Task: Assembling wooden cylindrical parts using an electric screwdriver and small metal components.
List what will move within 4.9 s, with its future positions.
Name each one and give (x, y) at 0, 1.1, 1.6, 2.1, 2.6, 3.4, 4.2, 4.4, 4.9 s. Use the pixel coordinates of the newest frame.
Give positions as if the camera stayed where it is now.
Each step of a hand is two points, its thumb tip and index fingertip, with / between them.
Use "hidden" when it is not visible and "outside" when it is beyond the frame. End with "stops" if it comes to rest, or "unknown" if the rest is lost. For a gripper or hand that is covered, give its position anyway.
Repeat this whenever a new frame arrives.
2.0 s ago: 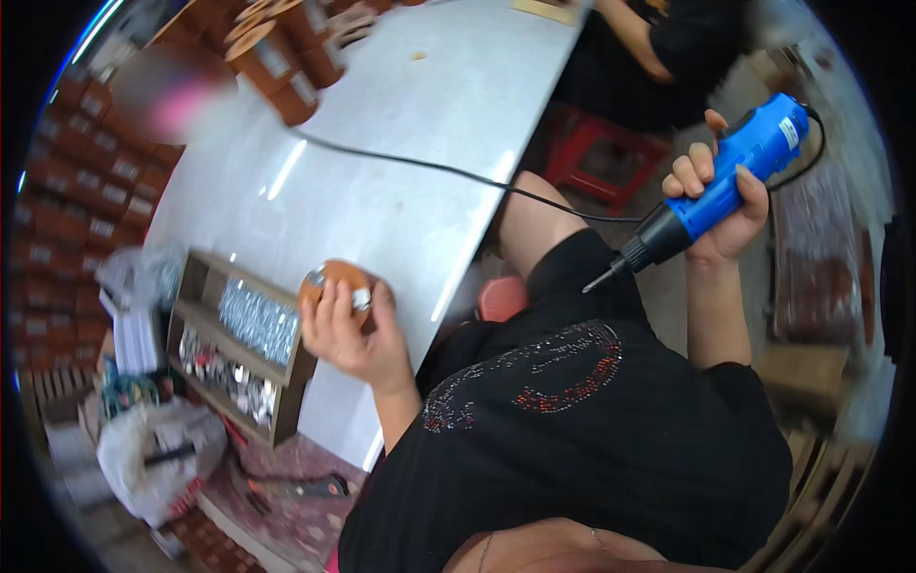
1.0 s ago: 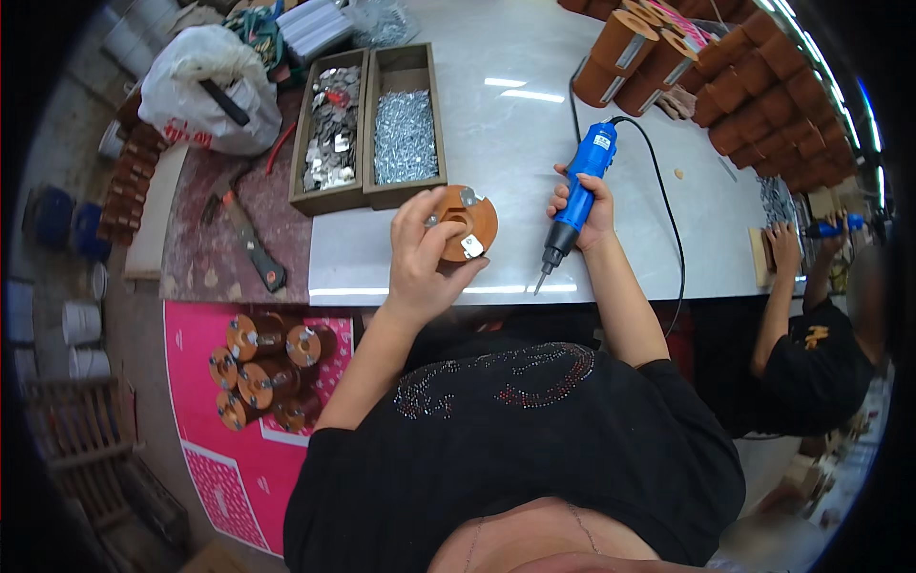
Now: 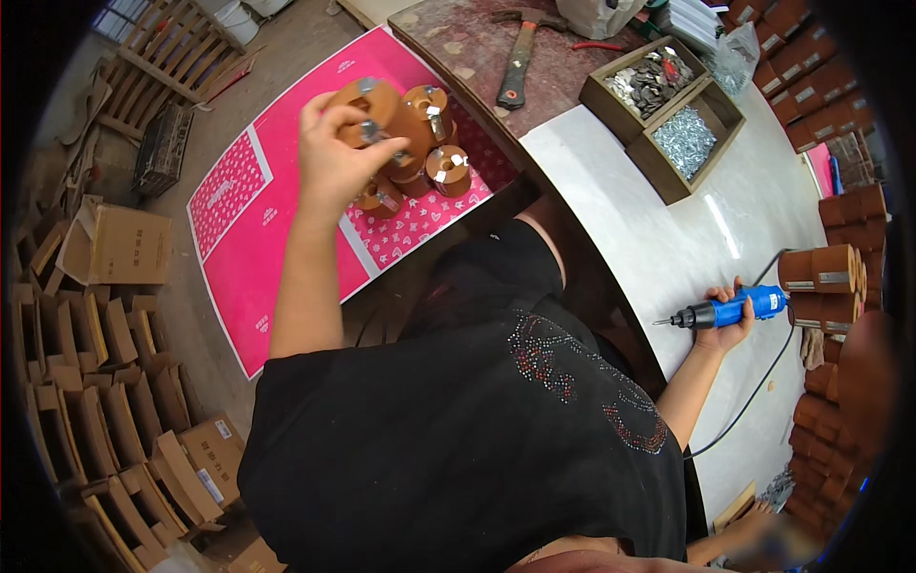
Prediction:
blue electric screwdriver: (730, 309) (722, 303) (724, 303) (729, 278) (727, 283) (732, 300) (726, 286) (730, 289) (733, 299)
brown wooden cylinder: (372, 120) (400, 168) hidden hidden hidden (401, 166) stops
brown wooden cylinder: (834, 269) (834, 269) (834, 269) (833, 262) (857, 237) (691, 262) stops
left hand: (396, 145)/(362, 126) (377, 137)/(338, 118) (826, 226)/(847, 193) (827, 264)/(846, 247) (854, 243)/(864, 213) (671, 293)/(699, 257) (660, 140)/(664, 135) (660, 140)/(667, 135) (667, 148)/(670, 147)
right hand: (747, 300)/(739, 276) (739, 294)/(731, 275) (737, 296)/(731, 277) (734, 270)/(725, 255) (732, 272)/(723, 260) (745, 294)/(733, 268) (735, 278)/(726, 259) (739, 279)/(729, 261) (743, 295)/(732, 270)

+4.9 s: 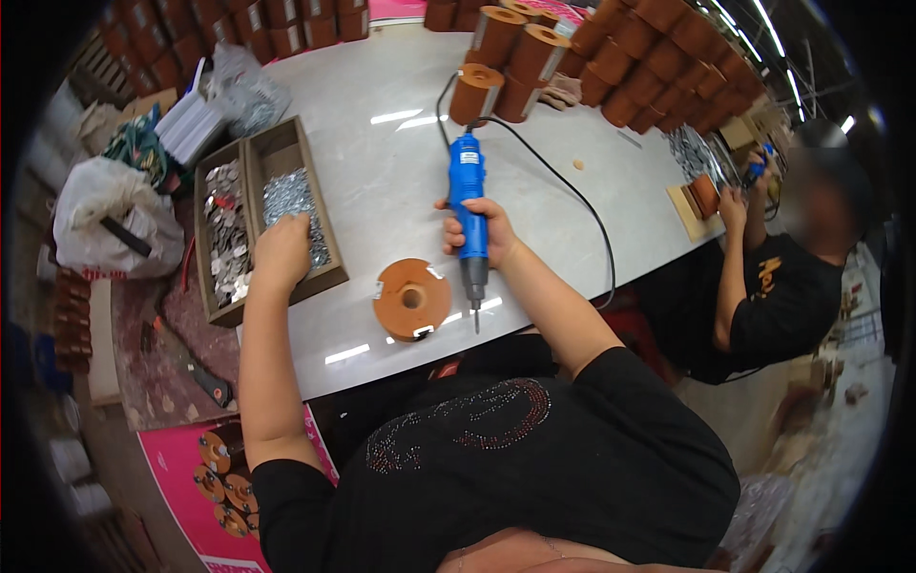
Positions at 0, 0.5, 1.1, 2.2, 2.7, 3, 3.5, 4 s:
blue electric screwdriver: (469, 215) (469, 212) (567, 201) (634, 288) (642, 308) (634, 279) (658, 271) (662, 267)
small silver screw: hidden (294, 215) (377, 311) (437, 343) (453, 349) (448, 351) (473, 335) (475, 334)
left hand: (299, 238)/(298, 232) (296, 220)/(291, 209) (360, 316)/(359, 304) (422, 343)/(430, 340) (443, 344)/(449, 347) (364, 293)/(362, 263) (234, 242)/(223, 241) (241, 243)/(225, 240)
right hand: (469, 203)/(440, 204) (471, 202)/(440, 201) (604, 175)/(542, 131) (682, 301)/(661, 171) (675, 349)/(687, 215) (696, 304)/(682, 183) (719, 288)/(705, 183) (709, 281)/(697, 183)

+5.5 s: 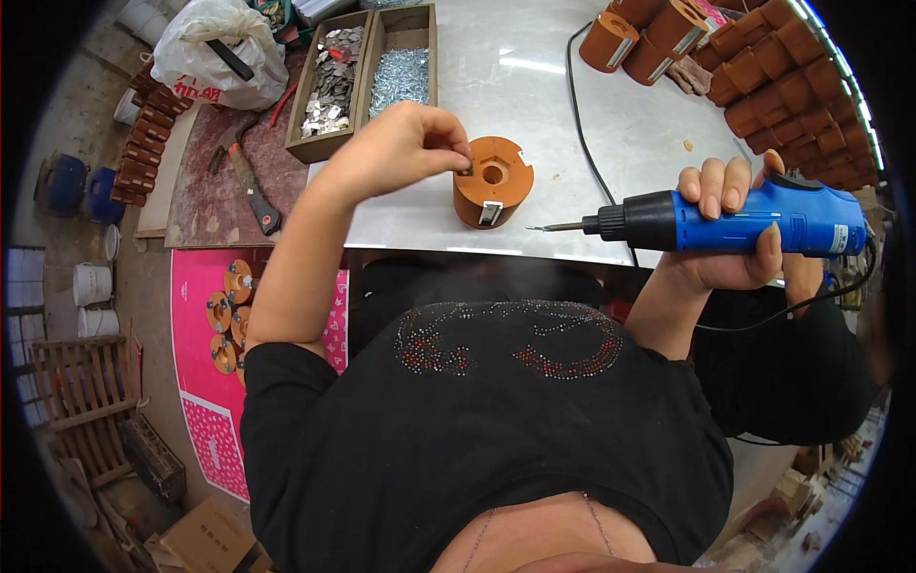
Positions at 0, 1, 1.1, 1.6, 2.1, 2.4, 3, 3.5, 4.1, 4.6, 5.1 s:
blue electric screwdriver: (730, 222) (719, 210) (718, 210) (704, 169) (656, 73) (630, 49) (541, 40) (542, 38) (554, 41) (560, 38) (549, 34)
small silver screw: (535, 228) (524, 234) (524, 234) (504, 197) (475, 160) (474, 157) (472, 157) (470, 157) (482, 156) stops
left hand: (457, 159)/(455, 153) (459, 135)/(449, 146) (465, 140)/(456, 150) (470, 145)/(461, 154) (470, 144)/(460, 152) (472, 145)/(459, 152) (473, 146)/(461, 154) (472, 146)/(461, 153) (487, 162)/(489, 156) stops
right hand: (779, 246)/(774, 141) (763, 226)/(760, 132) (763, 225)/(759, 131) (743, 181)/(730, 87) (600, 78)/(611, 2) (553, 64)/(542, 33) (472, 50)/outside (464, 64)/outside (472, 65)/outside (472, 66)/(495, 6) (464, 71)/(479, 7)

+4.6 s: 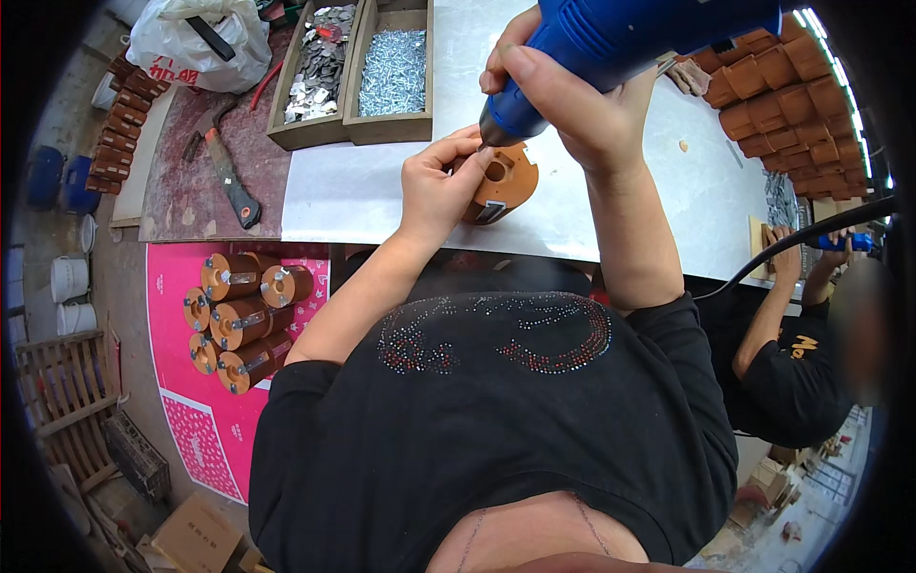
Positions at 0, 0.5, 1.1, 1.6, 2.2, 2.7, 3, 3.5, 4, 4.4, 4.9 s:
blue electric screwdriver: (601, 40) (590, 34) (582, 32) (588, 32) (550, 40) (658, 88) (649, 156) (684, 169) (692, 174) (697, 172) (744, 173)
small silver screw: (481, 149) (481, 152) (479, 155) (480, 155) (476, 157) (466, 153) stops
small metal plate: hidden (477, 154) (477, 156) (476, 157) (474, 156) (464, 152) stops
left hand: (488, 154)/(490, 147) (491, 160)/(487, 148) (492, 162)/(486, 149) (491, 160)/(485, 147) (491, 159)/(483, 149) (484, 156)/(483, 145) (447, 108)/(446, 97) (391, 83)/(402, 78) (398, 79)/(404, 72) (397, 77)/(400, 75) (503, 120)/(503, 119)
right hand: (502, 58)/outside (492, 63)/outside (483, 80)/(489, 21) (497, 75)/(500, 14) (469, 82)/(482, 10) (649, 74)/(639, 43) (671, 135)/(651, 116) (701, 157)/(676, 112) (717, 159)/(695, 115) (712, 162)/(693, 117) (755, 168)/(744, 108)

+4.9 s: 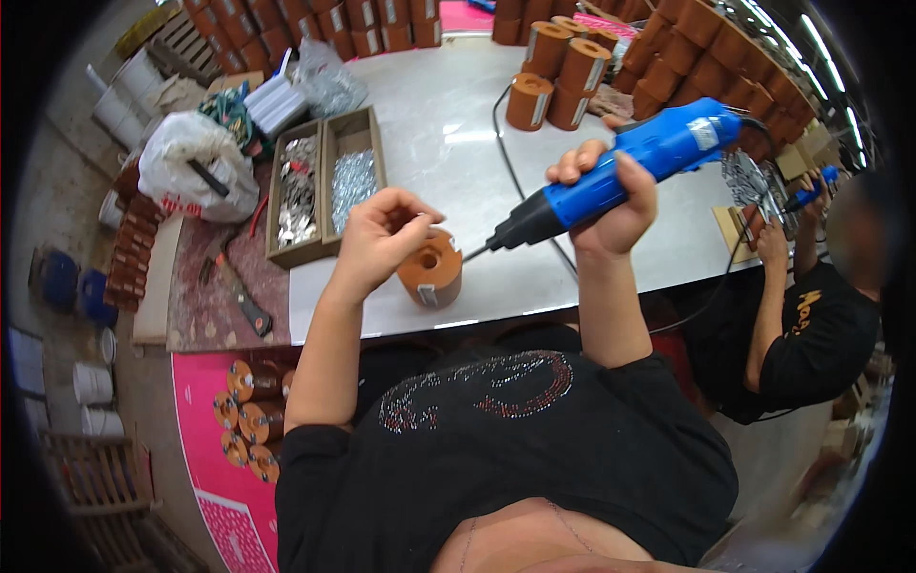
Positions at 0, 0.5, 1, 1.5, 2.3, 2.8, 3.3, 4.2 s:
blue electric screwdriver: (623, 172) (631, 200) (630, 202) (623, 210) (633, 196) (645, 203) (621, 208) (560, 201)
small silver screw: (437, 218) (427, 221) (437, 221) (449, 245) (463, 242) (465, 247) (458, 256) (414, 277)
left hand: (425, 215)/(426, 214) (411, 220)/(422, 210) (419, 224)/(432, 216) (442, 247)/(451, 242) (307, 198)/(301, 191) (299, 222)/(293, 216) (425, 285)/(428, 269) (428, 296)/(429, 270)
right hand: (625, 162)/(603, 116) (663, 205)/(656, 114) (653, 201)/(657, 119) (670, 225)/(649, 115) (683, 195)/(656, 119) (683, 205)/(660, 125) (674, 199)/(648, 123) (550, 210)/(531, 122)

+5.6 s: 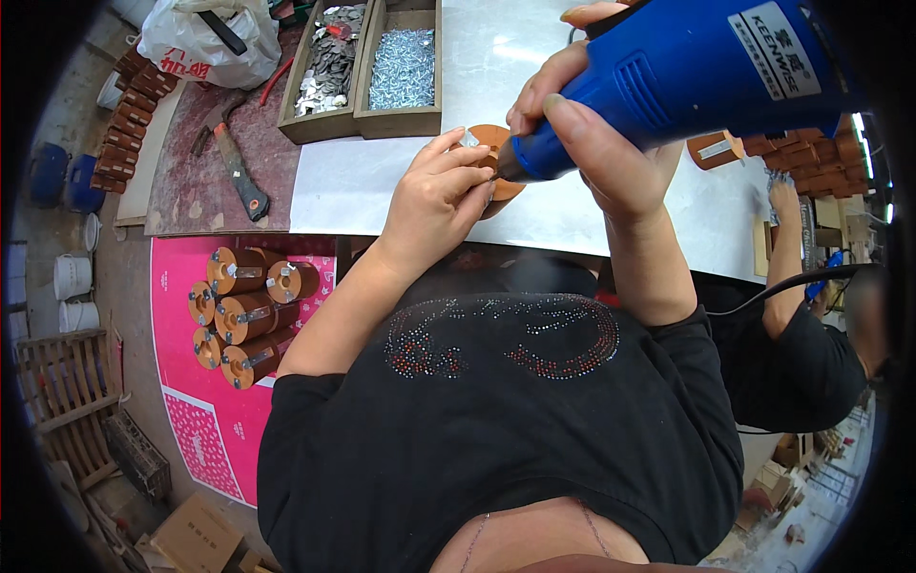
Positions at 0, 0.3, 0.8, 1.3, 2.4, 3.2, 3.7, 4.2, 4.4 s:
blue electric screwdriver: (673, 83) (660, 75) (652, 68) (644, 68) (719, 147) (723, 162) (725, 171) (729, 181) (740, 192)
small silver screw: (471, 142) (471, 141) (474, 142) hidden (493, 138) (493, 139) (493, 139) hidden hidden
small metal plate: (469, 140) (469, 140) (473, 141) (478, 144) (494, 136) (494, 138) (494, 138) hidden hidden
small silver screw: (492, 178) (492, 177) (490, 182) hidden hidden (447, 151) (447, 151) hidden hidden
small metal plate: hidden hidden (484, 192) (485, 198) hidden (443, 149) (443, 149) hidden hidden
small silver screw: hidden hidden hidden hidden hidden hidden (446, 65) (484, 112) (487, 108)
left hand: (486, 185)/(487, 174) (485, 185)/(486, 174) (491, 205)/(486, 176) (493, 214)/(487, 183) (446, 195)/(474, 163) (403, 85)/(402, 75) (438, 65)/(438, 70) (461, 99)/(482, 107) (469, 99)/(486, 109)
right hand: (538, 113)/(573, 24) (538, 103)/(572, 16) (534, 107)/(555, 13) (503, 127)/(517, 30) (736, 141)/(712, 90) unknown

